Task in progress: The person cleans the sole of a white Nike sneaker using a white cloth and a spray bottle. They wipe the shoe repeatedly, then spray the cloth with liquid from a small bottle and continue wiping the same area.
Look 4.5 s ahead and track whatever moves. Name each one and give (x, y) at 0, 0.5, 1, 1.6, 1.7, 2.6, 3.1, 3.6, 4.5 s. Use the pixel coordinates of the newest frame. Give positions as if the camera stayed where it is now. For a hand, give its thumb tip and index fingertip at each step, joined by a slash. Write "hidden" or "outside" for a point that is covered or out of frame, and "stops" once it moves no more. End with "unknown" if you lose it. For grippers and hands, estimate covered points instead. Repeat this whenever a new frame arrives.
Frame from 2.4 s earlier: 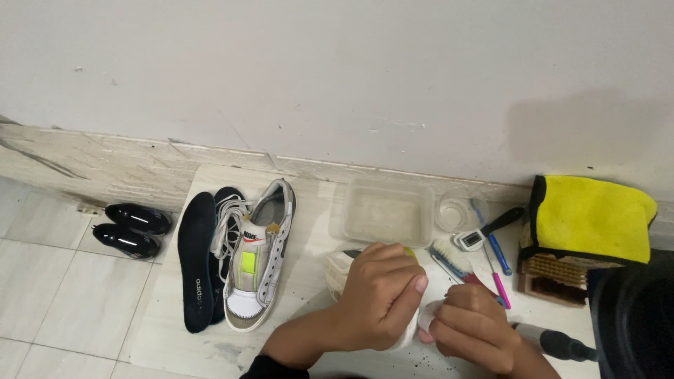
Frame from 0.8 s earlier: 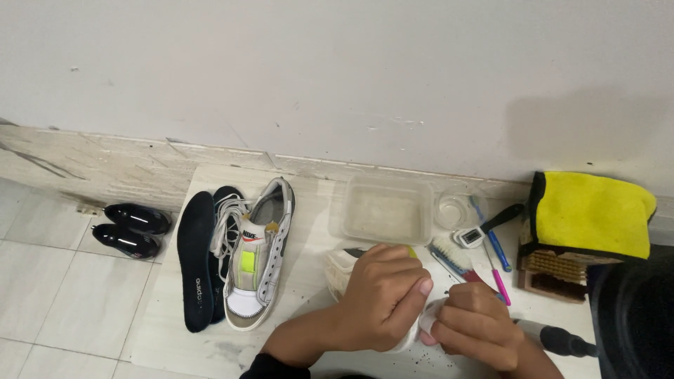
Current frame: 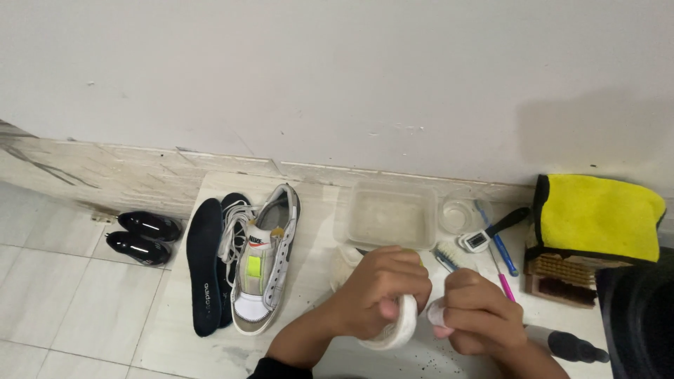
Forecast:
white Nike sneaker: (381, 300) (399, 291) (394, 281) stops
small white cloth: (437, 313) (425, 301) (425, 287) (420, 301) (414, 313) (421, 296) (417, 310) (421, 297) (415, 312)
left hand: (386, 310)/(411, 312) (431, 355)/(424, 263) (398, 299)/(413, 243) (424, 299)/(423, 275) (413, 311)/(421, 279) (420, 301)/(420, 276) (412, 317)/(421, 283) (422, 297)/(420, 276) (410, 309)/(418, 283)
right hand: (437, 320)/(442, 318) (429, 301)/(426, 301) (426, 287)/(425, 291) (423, 301)/(426, 308) (429, 331)/(417, 318) (427, 315)/(427, 307) (428, 326)/(421, 315) (425, 302)/(426, 299) (422, 328)/(415, 319)

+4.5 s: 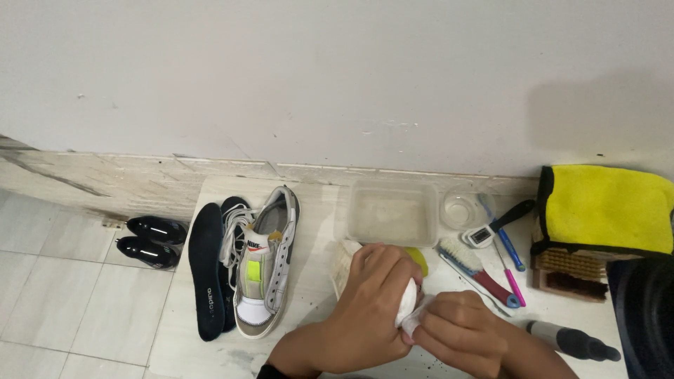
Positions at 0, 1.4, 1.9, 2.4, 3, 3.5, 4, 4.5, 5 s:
white Nike sneaker: (388, 286) (388, 290) (386, 293) (383, 290) (383, 290) (381, 290) (381, 286) (374, 290) (376, 291)
small white cloth: (414, 321) (423, 305) (423, 297) (423, 302) (424, 300) (423, 315) (418, 305) (416, 320) (419, 320)
left hand: (408, 319)/(415, 292) (426, 311)/(426, 286) (418, 309)/(422, 291) (418, 314)/(421, 292) (419, 309)/(421, 293) (416, 328)/(422, 292) (433, 311)/(420, 244) (413, 323)/(419, 284) (417, 318)/(422, 288)
right hand: (421, 338)/(414, 328) (433, 313)/(430, 309) (428, 290)/(428, 297) (425, 308)/(427, 304) (428, 307)/(428, 303) (432, 334)/(427, 322) (426, 314)/(423, 303) (430, 329)/(419, 329) (425, 325)/(424, 322)

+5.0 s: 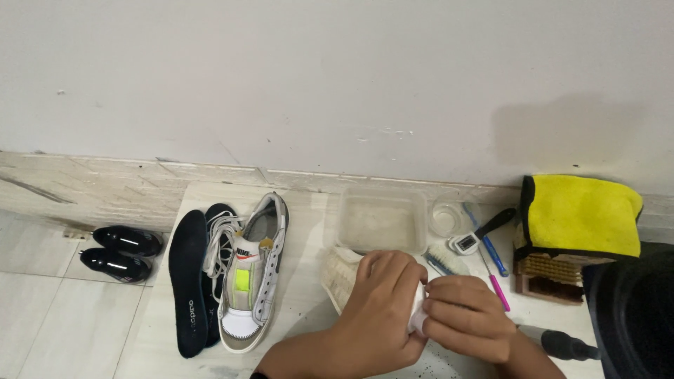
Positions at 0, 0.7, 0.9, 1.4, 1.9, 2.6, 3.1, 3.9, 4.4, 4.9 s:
small white cloth: (419, 320) (416, 328) (419, 322) (422, 319) (420, 320) (422, 318) (419, 321) (417, 333) stops
left hand: (418, 318)/(423, 288) (410, 323)/(421, 289) (408, 329)/(419, 289) (411, 325)/(419, 289) (407, 325)/(418, 289) (418, 328)/(420, 292) (411, 333)/(418, 293) (408, 333)/(418, 296) stops
right hand: (426, 325)/(425, 322) (426, 336)/(422, 327) (427, 338)/(424, 326) (421, 331)/(427, 321) (421, 329)/(427, 322) (429, 332)/(424, 320) (426, 336)/(425, 323) (427, 339)/(419, 334) stops

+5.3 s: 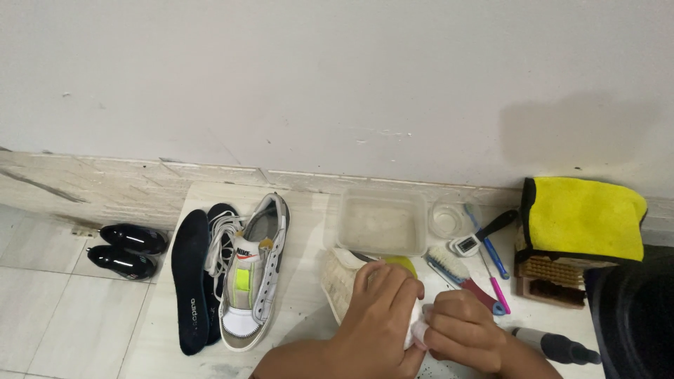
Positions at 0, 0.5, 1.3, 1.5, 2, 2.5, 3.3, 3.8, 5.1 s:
small white cloth: (420, 331) (423, 313) (423, 325) (424, 316) (424, 317) (424, 310) (422, 327) (423, 334) (452, 298)
left hand: (424, 334)/(418, 304) (424, 329)/(420, 307) (430, 330)/(422, 304) (427, 324)/(422, 304) (427, 325)/(423, 303) (423, 326)/(422, 306) (431, 329)/(423, 306) (424, 337)/(423, 305) (413, 318)/(420, 284)
right hand: (428, 345)/(424, 330) (432, 316)/(430, 313) (435, 343)/(430, 331) (431, 323)/(430, 316) (430, 323)/(429, 315) (425, 311)/(426, 309) (430, 345)/(438, 336) (427, 343)/(427, 336) (449, 279)/(443, 289)

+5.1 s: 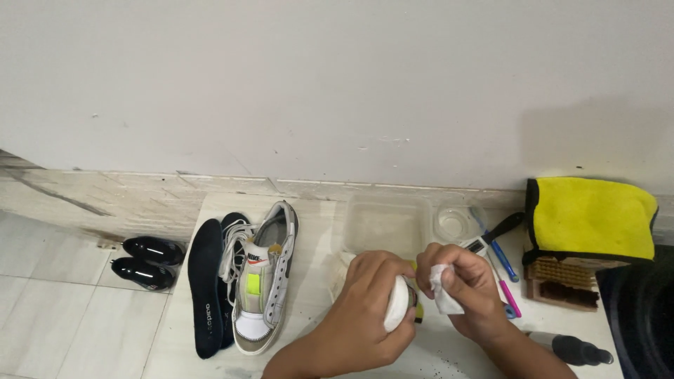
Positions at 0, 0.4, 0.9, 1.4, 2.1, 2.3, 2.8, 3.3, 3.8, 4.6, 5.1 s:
white Nike sneaker: (383, 297) (387, 297) (385, 297) (374, 288) (374, 281) stops
small white cloth: (444, 292) (448, 298) (448, 307) (454, 322) (452, 320) (449, 320) (444, 320) (444, 325) stops
left hand: (408, 312)/(414, 279) (411, 311)/(414, 279) (411, 311)/(416, 277) (396, 277)/(406, 269) (399, 287)/(427, 271) (406, 291)/(430, 274) (406, 292)/(429, 276) (414, 292)/(427, 269) (410, 302)/(436, 274) (419, 294)/(428, 273) (427, 287)/(427, 272)
right hand: (441, 273)/(436, 283) (448, 278)/(446, 282) (443, 289)/(436, 274) (447, 304)/(418, 262) (443, 310)/(436, 271) (439, 308)/(437, 275) (433, 307)/(435, 278) (433, 311)/(432, 271) (437, 313)/(422, 280) (434, 310)/(429, 272) (434, 312)/(429, 274)

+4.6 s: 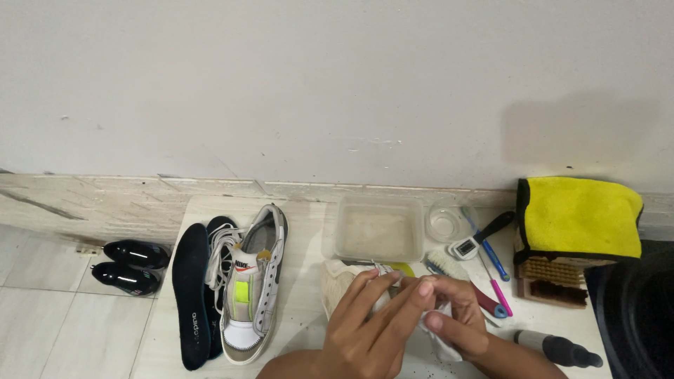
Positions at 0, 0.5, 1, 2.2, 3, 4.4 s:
white Nike sneaker: (365, 297) (364, 297) (368, 297) (373, 295) (370, 301) (385, 297)
small white cloth: (442, 335) (441, 337) (444, 343) (450, 345) (455, 339) (469, 337)
left hand: (416, 309)/(426, 287) (425, 301)/(426, 287) (420, 310)/(423, 286) (411, 316)/(424, 291) (415, 321)/(442, 292) (420, 320)/(447, 298)
right hand: (430, 319)/(424, 281) (430, 321)/(425, 282) (434, 330)/(433, 287) (437, 327)/(420, 287) (446, 311)/(440, 277) (449, 311)/(452, 301)

